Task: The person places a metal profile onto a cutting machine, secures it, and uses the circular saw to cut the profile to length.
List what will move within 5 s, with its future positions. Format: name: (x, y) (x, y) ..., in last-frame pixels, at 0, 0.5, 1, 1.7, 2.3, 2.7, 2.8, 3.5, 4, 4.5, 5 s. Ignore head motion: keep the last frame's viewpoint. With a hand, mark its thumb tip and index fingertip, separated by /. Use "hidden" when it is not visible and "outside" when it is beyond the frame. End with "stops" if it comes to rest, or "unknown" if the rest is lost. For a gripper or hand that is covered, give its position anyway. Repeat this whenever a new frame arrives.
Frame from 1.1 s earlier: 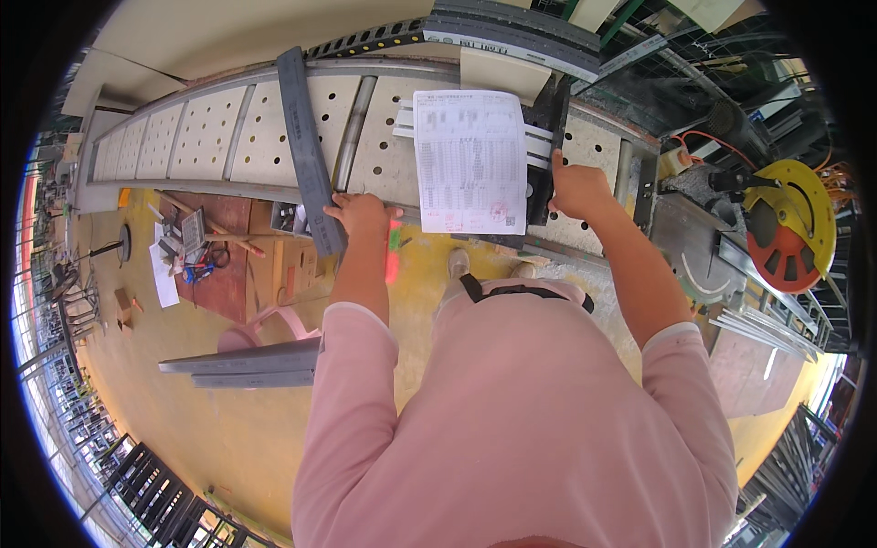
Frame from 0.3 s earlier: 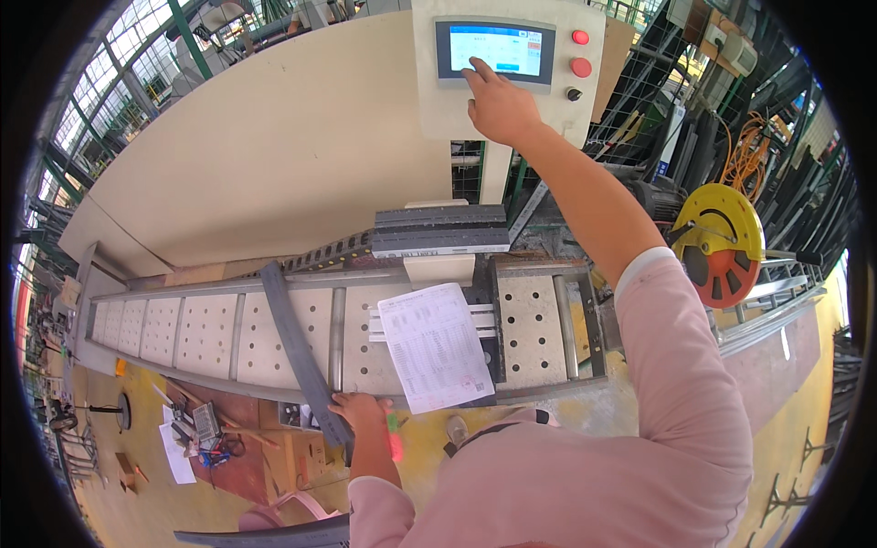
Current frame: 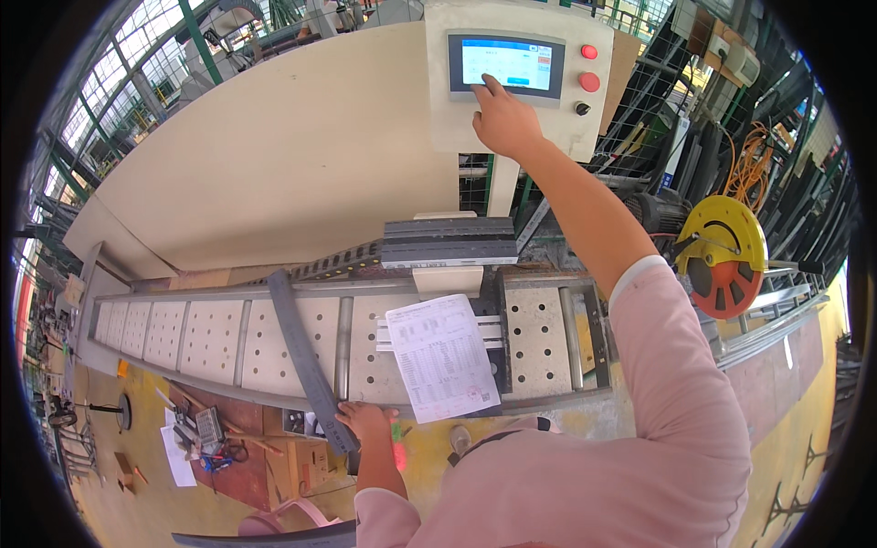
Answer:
right hand: (481, 114)/(477, 89) (483, 113)/(479, 92) (485, 119)/(479, 99) (515, 115)/(510, 95) (520, 307)/(516, 295) (528, 374)/(523, 355) (528, 378)/(523, 357) (521, 391)/(518, 370) (524, 392)/(518, 370) (519, 392)/(517, 371) (600, 398)/(597, 397)

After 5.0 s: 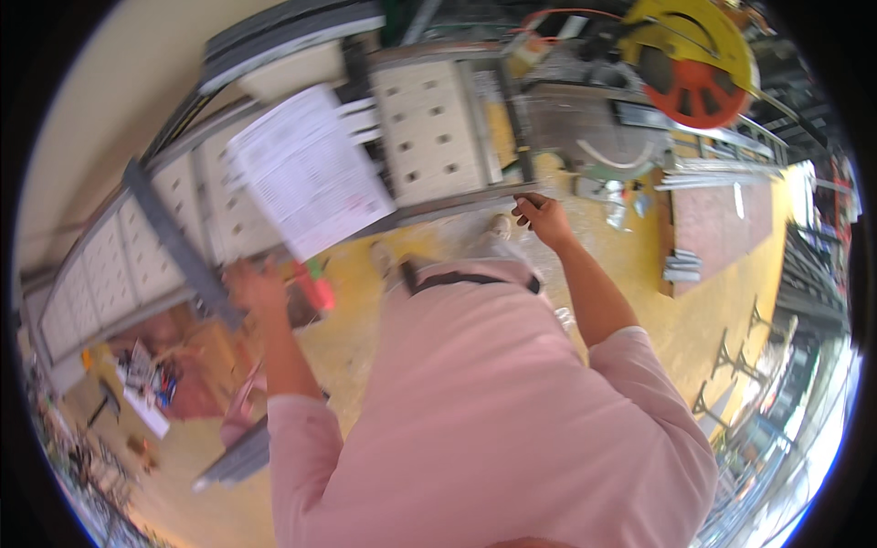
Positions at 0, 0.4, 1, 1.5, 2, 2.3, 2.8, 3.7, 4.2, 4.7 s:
long dark gray metal profile: (685, 129) (715, 130) (677, 120) (634, 113) (602, 111) (597, 110) (581, 106) (615, 111) (654, 106) (654, 106)
left hand: (272, 260)/(244, 261) (443, 283)/(435, 281) (579, 150)/(576, 156) (529, 122)/(530, 127) (509, 118)/(515, 126) (510, 120)/(515, 126) (490, 187)/(489, 189) (499, 249)/(491, 250) (500, 248)/(496, 251) (574, 244)/(566, 247)
right hand: (528, 200)/(523, 197) (652, 141)/(645, 141) (643, 129)/(639, 130) (635, 125)/(628, 125) (624, 120)/(617, 117) (625, 119)/(618, 116) (624, 117)/(616, 114) (626, 119)/(623, 120) (650, 239)/(645, 241) (648, 293)/(643, 292)

